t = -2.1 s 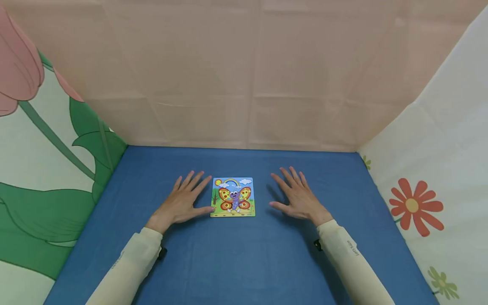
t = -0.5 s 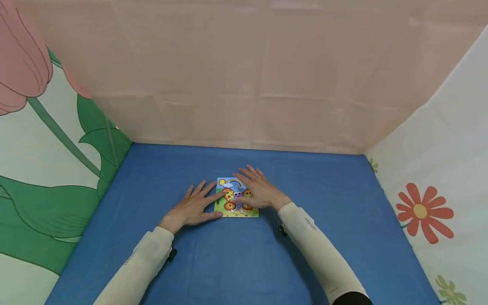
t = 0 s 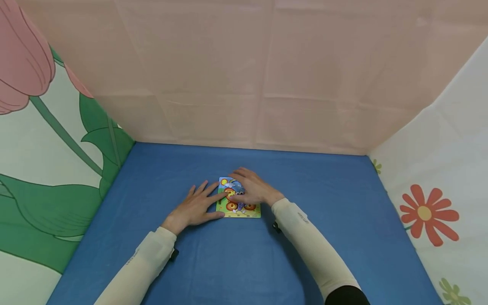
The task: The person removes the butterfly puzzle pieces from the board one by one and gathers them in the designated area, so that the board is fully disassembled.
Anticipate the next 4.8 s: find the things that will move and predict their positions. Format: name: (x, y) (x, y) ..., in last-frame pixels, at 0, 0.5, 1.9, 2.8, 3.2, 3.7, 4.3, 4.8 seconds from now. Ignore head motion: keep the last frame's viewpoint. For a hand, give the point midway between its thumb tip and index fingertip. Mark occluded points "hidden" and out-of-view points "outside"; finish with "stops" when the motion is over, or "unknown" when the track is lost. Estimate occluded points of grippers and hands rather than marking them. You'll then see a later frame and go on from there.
puzzle piece with yellow sun: (228, 189) (228, 188) (228, 187) (228, 186) (228, 186) (227, 186) (229, 186) (239, 181)
right hand: (225, 186) (223, 186) (223, 185) (223, 185) (223, 184) (223, 181) (226, 181) (237, 178)

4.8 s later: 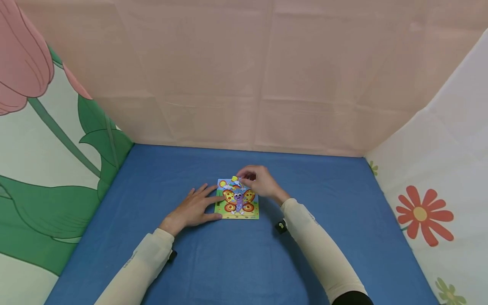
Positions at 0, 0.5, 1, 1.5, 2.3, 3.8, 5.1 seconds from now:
puzzle piece with yellow sun: (237, 182) (262, 183) (275, 188) (274, 189) (273, 190) hidden (274, 188)
right hand: (235, 180) (261, 180) (273, 183) (272, 184) (271, 184) (242, 187) (228, 190)

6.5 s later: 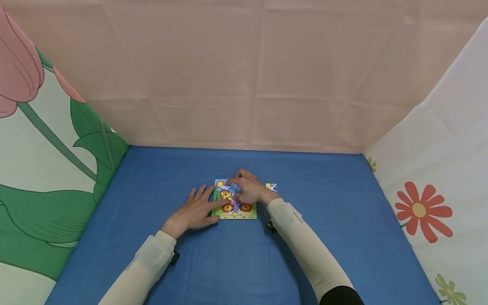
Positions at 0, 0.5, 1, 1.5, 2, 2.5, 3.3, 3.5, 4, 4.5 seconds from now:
blue puzzle piece with rainbow: (233, 187) (234, 188) (234, 186) (233, 186) (234, 187) (238, 185) (270, 183) (276, 185) (289, 186) (291, 187)
right hand: (225, 191) (225, 191) (225, 190) (231, 181) (234, 183) (239, 181) (272, 182) (278, 182) (290, 182) (292, 183)

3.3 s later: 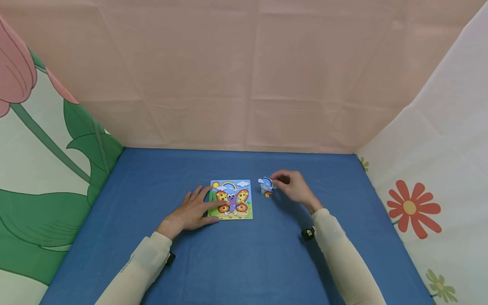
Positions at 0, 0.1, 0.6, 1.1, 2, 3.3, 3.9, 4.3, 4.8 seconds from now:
blue puzzle piece with rainbow: (265, 183) (272, 185) (284, 186) (286, 187) (286, 187) hidden (286, 189) stops
right hand: (268, 182) (273, 182) (285, 182) (287, 183) (287, 184) (258, 185) (236, 191) (234, 195) (234, 196)

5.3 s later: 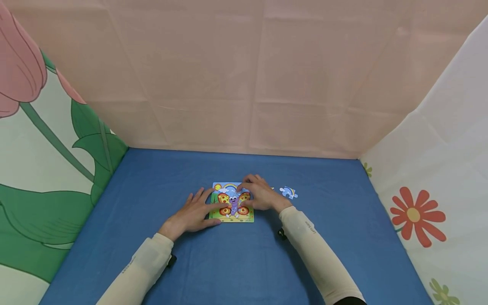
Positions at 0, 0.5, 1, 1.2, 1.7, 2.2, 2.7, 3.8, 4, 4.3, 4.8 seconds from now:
puzzle piece with cloud and wing tip: (245, 192) (244, 191) (245, 191) (245, 191) (244, 191) (245, 190) (254, 186) (295, 190) (301, 190) (306, 192) (308, 194)
right hand: (235, 198) (235, 195) (239, 188) (241, 187) (241, 188) (244, 186) (253, 184) (293, 184) (300, 184) (305, 186) (306, 189)

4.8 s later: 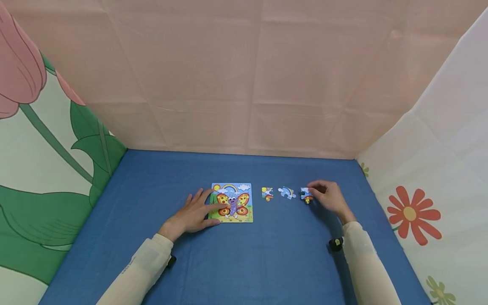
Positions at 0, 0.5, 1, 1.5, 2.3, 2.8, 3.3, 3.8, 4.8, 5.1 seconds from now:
left hand: (220, 213) (220, 212) (220, 213) (220, 213) (220, 213) (218, 212) (216, 211) (213, 218) (214, 221) (214, 222)
right hand: (305, 189) (305, 189) (305, 189) (304, 190) (295, 187) (275, 190) (253, 191) (233, 194) (218, 201) (218, 202)

